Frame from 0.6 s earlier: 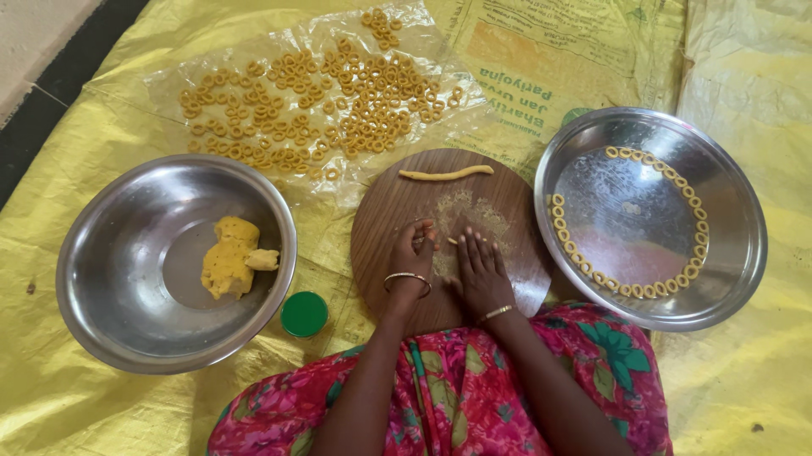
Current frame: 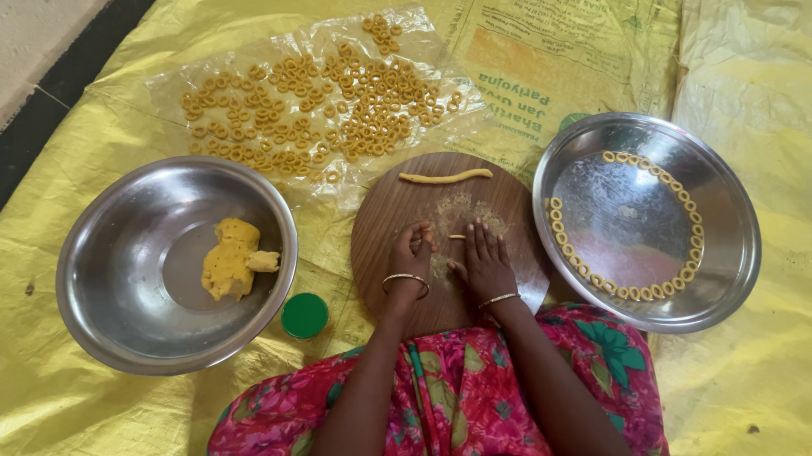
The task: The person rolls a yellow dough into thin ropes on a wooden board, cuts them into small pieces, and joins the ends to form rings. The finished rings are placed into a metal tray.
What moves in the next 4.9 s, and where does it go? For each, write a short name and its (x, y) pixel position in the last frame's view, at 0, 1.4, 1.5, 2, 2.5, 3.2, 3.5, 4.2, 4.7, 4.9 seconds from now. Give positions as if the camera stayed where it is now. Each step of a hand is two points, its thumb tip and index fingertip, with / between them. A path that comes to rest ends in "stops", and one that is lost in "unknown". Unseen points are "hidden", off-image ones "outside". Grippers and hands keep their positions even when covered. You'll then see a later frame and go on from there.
small yellow dough piece: (459, 237) (474, 245) (474, 246) (477, 244) (462, 242) (442, 253) stops
left hand: (431, 235)/(428, 225) (430, 236)/(428, 226) (431, 237)/(429, 227) (431, 237)/(429, 227) (430, 239)/(427, 229) (432, 249)/(430, 246) (432, 249)/(433, 245) (436, 248)/(437, 246) (439, 249)/(438, 248) (443, 251)/(439, 248)
right hand: (452, 264)/(471, 227) (472, 269)/(487, 234) (476, 273)/(492, 238) (479, 267)/(497, 232) (464, 242)/(467, 232) (460, 256)/(457, 251) (455, 257)/(450, 250) (452, 257)/(449, 250) stops

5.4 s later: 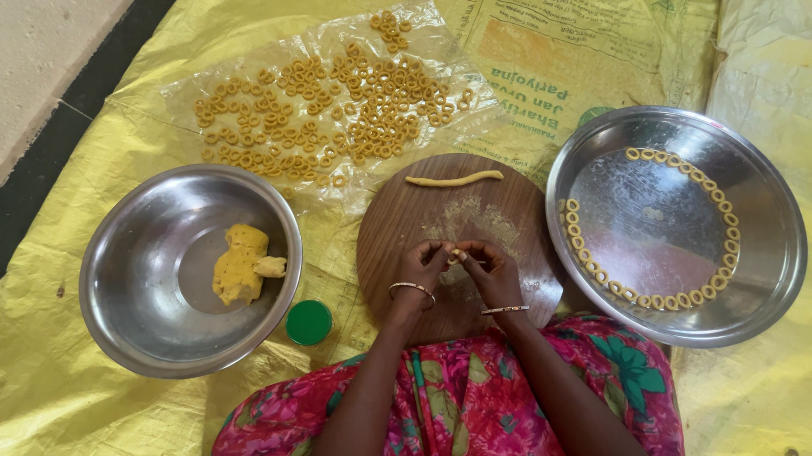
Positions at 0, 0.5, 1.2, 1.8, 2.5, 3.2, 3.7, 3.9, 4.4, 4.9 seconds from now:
left hand: (451, 246)/(454, 247) (452, 254)/(449, 252) (453, 256)/(450, 249) (445, 243)/(442, 245) (436, 243)/(436, 244) (457, 255)/(452, 250) (448, 257)/(446, 250) (440, 244)/(437, 240) stops
right hand: (461, 256)/(459, 247) (459, 258)/(458, 252) (461, 258)/(459, 251) (466, 254)/(462, 247) (468, 253)/(464, 245) (464, 256)/(464, 248) (464, 260)/(463, 253) (475, 248)/(477, 245) (469, 250)/(467, 242) (457, 252)/(453, 246)

